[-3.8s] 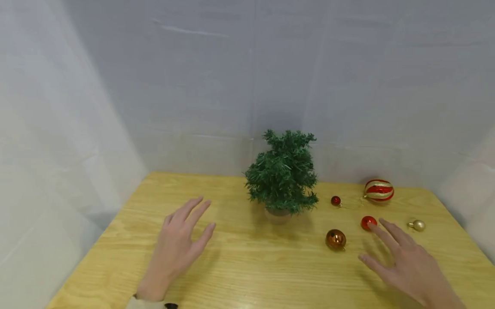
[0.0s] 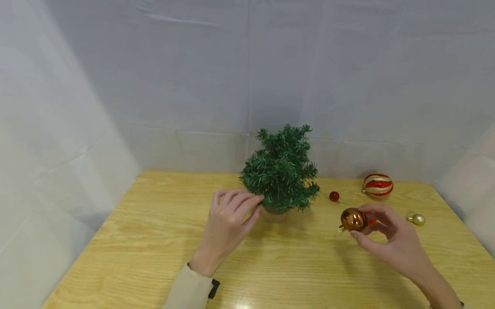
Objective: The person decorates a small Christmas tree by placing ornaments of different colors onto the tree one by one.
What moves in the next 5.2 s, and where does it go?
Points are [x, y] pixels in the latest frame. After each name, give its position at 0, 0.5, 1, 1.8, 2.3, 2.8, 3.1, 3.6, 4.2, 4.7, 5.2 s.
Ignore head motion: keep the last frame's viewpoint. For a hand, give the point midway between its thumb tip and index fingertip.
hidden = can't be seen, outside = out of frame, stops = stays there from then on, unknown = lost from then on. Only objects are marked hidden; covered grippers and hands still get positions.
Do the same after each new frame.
shiny copper ball ornament: [353, 220] [345, 215] [334, 208] [326, 202] [322, 201] [317, 202] [314, 204] [313, 205] [320, 210] [322, 215] [321, 220]
left hand: [255, 201] [255, 201] [255, 202] [255, 201] [265, 203] [280, 213] [283, 215] [283, 215] [277, 214] stops
right hand: [346, 221] [341, 216] [329, 210] [322, 205] [318, 203] [312, 206] [310, 207] [309, 209] [307, 210] [307, 215] [295, 216]

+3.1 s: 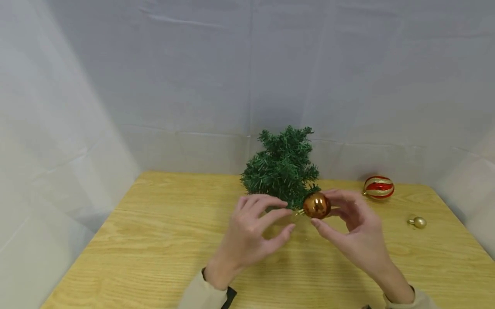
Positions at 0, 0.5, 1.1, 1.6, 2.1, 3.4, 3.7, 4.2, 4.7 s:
shiny copper ball ornament: [316, 206] [315, 208] [322, 212] [324, 217] [323, 223] [292, 226] [288, 215] [284, 200] [281, 191]
left hand: [285, 217] [284, 217] [279, 216] [279, 217] [280, 219] [274, 200] [272, 191] [269, 176] [268, 164]
right hand: [312, 209] [311, 211] [309, 212] [309, 217] [296, 218] [286, 207] [283, 195] [282, 179] [280, 167]

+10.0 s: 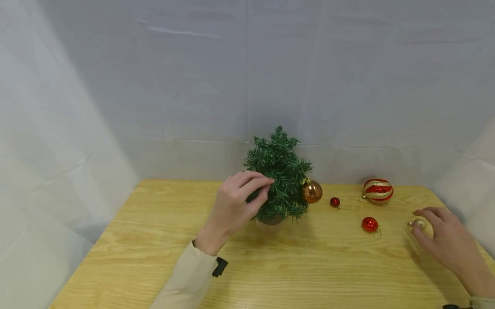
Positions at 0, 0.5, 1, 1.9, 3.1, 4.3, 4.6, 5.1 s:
small gold ball ornament: [419, 225] [418, 226] [418, 225] [418, 224] [399, 213] [378, 215] [368, 217] [358, 219]
right hand: [401, 217] [400, 221] [400, 226] [398, 223] [382, 215] [363, 224] [354, 225] [345, 226]

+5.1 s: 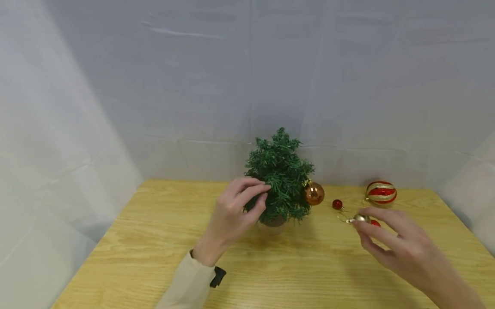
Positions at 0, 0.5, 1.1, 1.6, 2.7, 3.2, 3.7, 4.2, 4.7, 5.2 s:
small gold ball ornament: [360, 221] [351, 223] [335, 227] [324, 232] [331, 242] [305, 236] [282, 231] [280, 227] [279, 227] [279, 231]
left hand: [261, 191] [259, 200] [281, 216] [293, 226] [283, 227] [280, 228] [273, 223] [264, 212] [265, 209] [264, 217]
right hand: [347, 229] [338, 231] [324, 237] [314, 244] [308, 241] [295, 237] [292, 227] [282, 217] [282, 211] [281, 216]

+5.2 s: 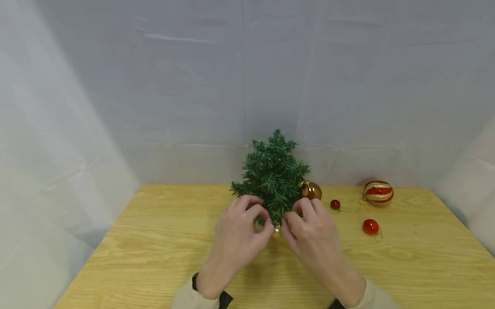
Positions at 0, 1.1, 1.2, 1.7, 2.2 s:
left hand: [262, 218] [262, 219] [262, 217] [242, 193] unknown
right hand: [279, 217] [278, 223] [278, 223] [305, 220] unknown

